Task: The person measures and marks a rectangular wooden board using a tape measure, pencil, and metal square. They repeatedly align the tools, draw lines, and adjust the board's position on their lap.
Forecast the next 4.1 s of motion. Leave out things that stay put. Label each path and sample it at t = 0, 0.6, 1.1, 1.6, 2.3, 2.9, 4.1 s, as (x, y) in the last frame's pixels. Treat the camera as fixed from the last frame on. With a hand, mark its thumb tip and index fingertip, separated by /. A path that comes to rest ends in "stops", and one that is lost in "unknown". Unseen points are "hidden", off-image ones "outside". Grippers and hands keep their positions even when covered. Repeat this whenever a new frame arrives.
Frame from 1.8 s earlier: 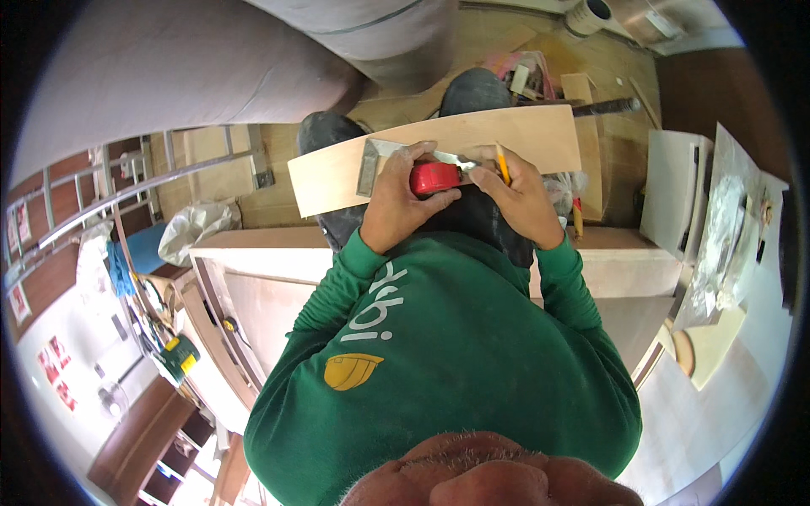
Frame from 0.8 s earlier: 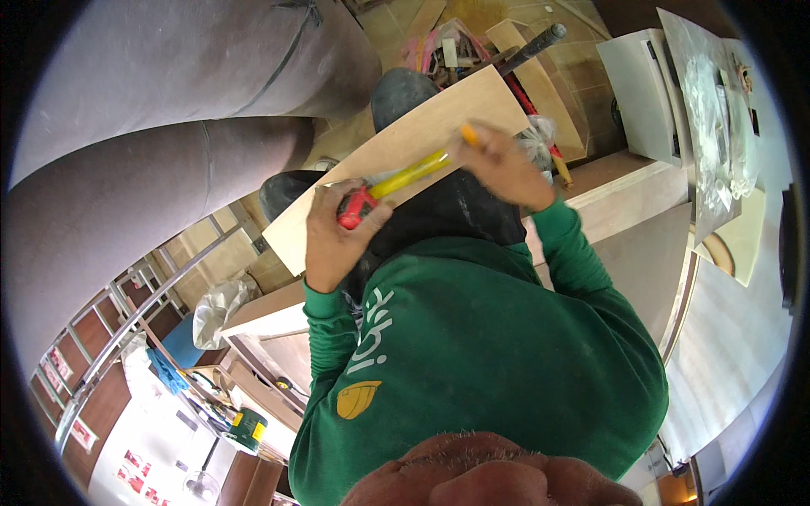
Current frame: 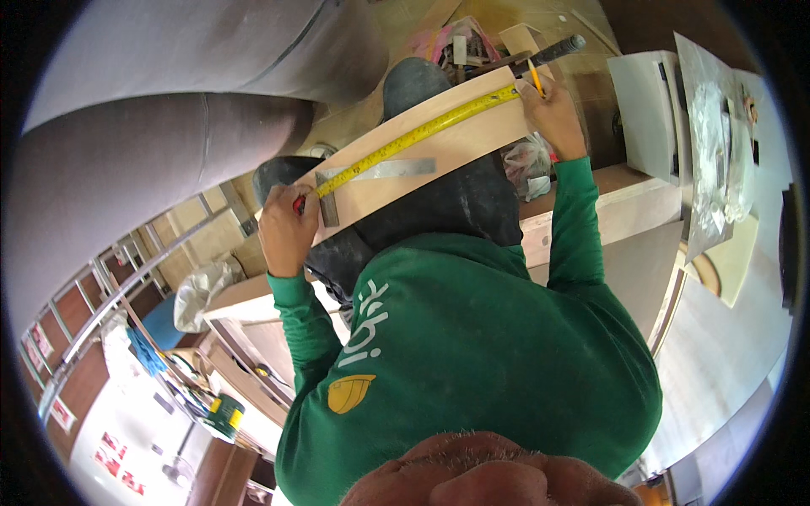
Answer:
yellow-orange pencil: (535, 77) (542, 81) (425, 169) (411, 205) (488, 201) (467, 134) (455, 144)
metal try square: (354, 173) (354, 173) (354, 173) (354, 188) (429, 207) stops
right hand: (520, 82)/(521, 87) (523, 84)/(526, 89) (430, 177)/(432, 157) (423, 205)/(418, 186) (501, 224)/(496, 198) (457, 124)/(446, 136) (444, 152)/(441, 141)

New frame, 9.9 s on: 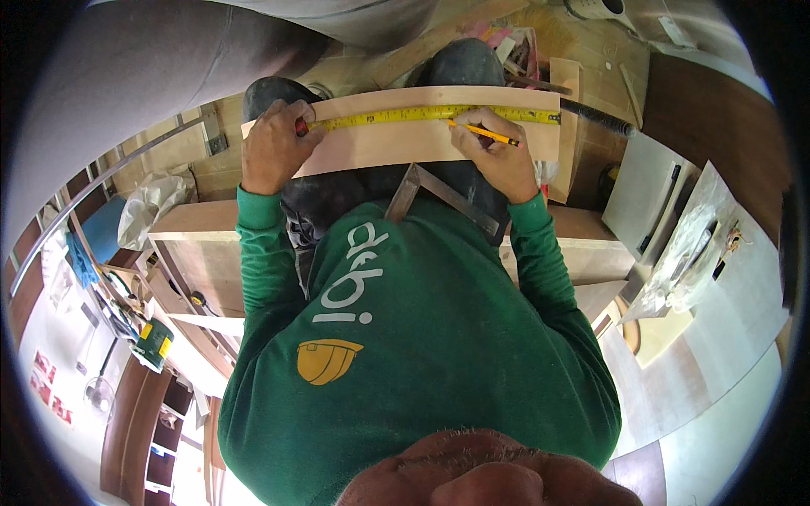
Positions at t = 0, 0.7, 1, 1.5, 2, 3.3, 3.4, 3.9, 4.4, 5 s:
red tape measure: (301, 128) (304, 123) (304, 119) (278, 129) (241, 138) (240, 135) (243, 136) stops
yellow-orange pencil: (485, 133) (485, 131) (519, 127) (556, 136) (420, 143) (366, 159) (343, 150) (351, 142) stops
left hand: (319, 129)/(305, 121) (322, 124)/(306, 116) (324, 125)/(308, 116) (302, 131)/(286, 120) (261, 136)/(249, 132) stops
right hand: (458, 134)/(460, 127) (459, 134)/(460, 128) (493, 121)/(491, 113) (529, 118)/(522, 109) (401, 145)/(401, 129) (353, 163)/(356, 148) (333, 154)/(338, 141) (335, 147)/(340, 135) stops

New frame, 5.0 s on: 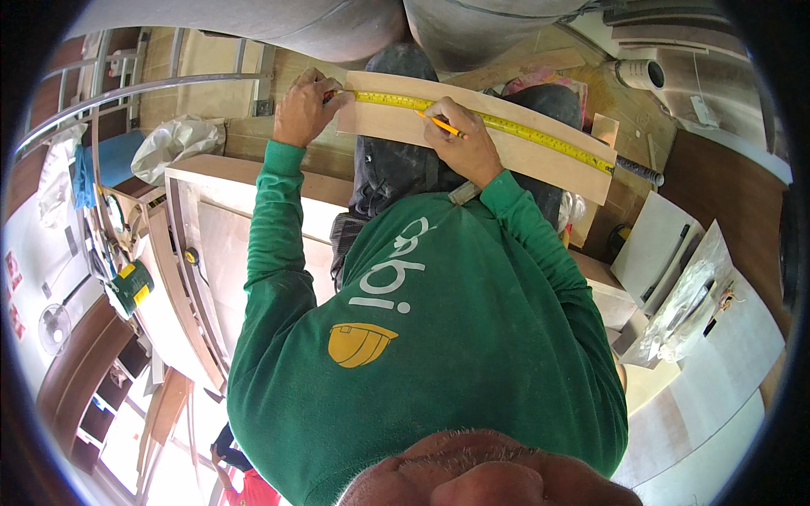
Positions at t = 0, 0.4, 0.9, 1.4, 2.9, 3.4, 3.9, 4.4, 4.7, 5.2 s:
light wooden board: (489, 130) (489, 130) (489, 130) (489, 130) (510, 137) (531, 148) stops
red tape measure: (329, 95) (330, 95) (327, 97) (405, 106) hidden hidden hidden hidden hidden hidden
yellow-orange pencil: (443, 125) (443, 126) (508, 129) (556, 210) hidden (581, 184) (648, 245) (508, 193) (508, 183) (517, 186)
metal try square: (464, 192) (464, 192) (464, 192) (464, 192) (464, 192) (485, 185) (500, 165) (495, 148) (497, 140) (504, 142)
left hand: (349, 96)/(337, 88) (350, 97)/(337, 87) (350, 98)/(336, 89) (433, 105)/(425, 107) (430, 98)/(415, 88) (454, 199)/(439, 161) (445, 191)/(442, 155) (455, 192)/(474, 184) (462, 187)/(493, 159) (465, 185)/(505, 148)
right hand: (427, 125)/(437, 118) (428, 125)/(438, 118) (479, 116)/(477, 108) (535, 194)/(560, 187) (536, 122)/(541, 128) (580, 169)/(574, 165) (665, 236)/(649, 214) (500, 183)/(481, 186) (496, 174)/(480, 183) (505, 177)/(492, 180)

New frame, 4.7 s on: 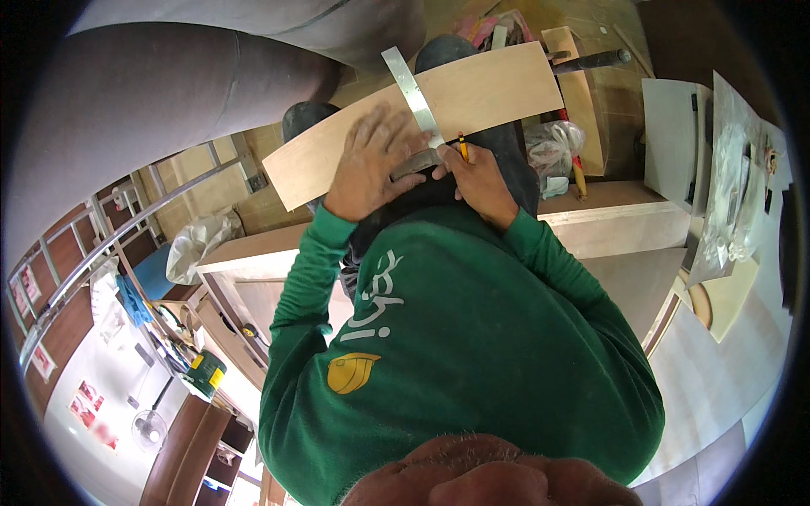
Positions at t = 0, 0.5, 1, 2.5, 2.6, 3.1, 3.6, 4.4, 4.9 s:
light wooden board: (415, 114) (415, 114) (415, 114) (415, 114) (415, 114) (415, 114) (415, 114) (394, 129) (426, 98)
yellow-orange pencil: (463, 149) (474, 148) (480, 148) (465, 93) (467, 95) (460, 90) (487, 161) (409, 113) (464, 76)
metal try square: (423, 116) (434, 113) (440, 113) (439, 119) (439, 120) (442, 121) (442, 122) (323, 176) (358, 135)
left hand: (417, 179)/(425, 137) (422, 174)/(436, 119) (428, 173)/(442, 117) (425, 166)/(441, 114) (425, 165)/(441, 114) (426, 164)/(442, 113) (425, 165)/(440, 112) (324, 217)/(321, 195) (354, 184)/(358, 158)
right hand: (442, 148)/(439, 165) (454, 146)/(448, 155) (460, 144)/(453, 154) (458, 94)/(456, 80) (456, 95)/(454, 80) (447, 91)/(444, 76) (473, 157)/(479, 156) (417, 142)/(400, 87) (474, 115)/(447, 49)

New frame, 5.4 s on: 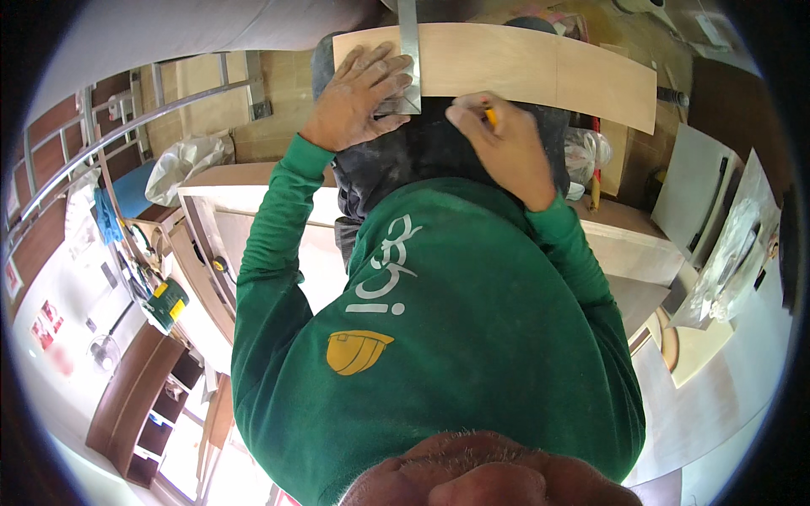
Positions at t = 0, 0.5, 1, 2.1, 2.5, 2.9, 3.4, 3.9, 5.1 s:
yellow-orange pencil: (491, 115) (435, 99) (440, 101) (445, 102) (446, 103) (446, 102) (443, 100) (440, 100) (453, 33)
metal try square: (411, 73) (406, 73) (408, 72) (417, 72) (418, 72) (418, 71) (415, 70) (413, 69) (422, 60)
right hand: (453, 114)/(463, 100) (408, 96)/(405, 100) (413, 100)/(410, 108) (417, 100)/(414, 120) (416, 102)/(414, 121) (415, 102)/(414, 118) (409, 104)/(408, 110) (407, 102)/(406, 108) (446, 36)/(444, 22)

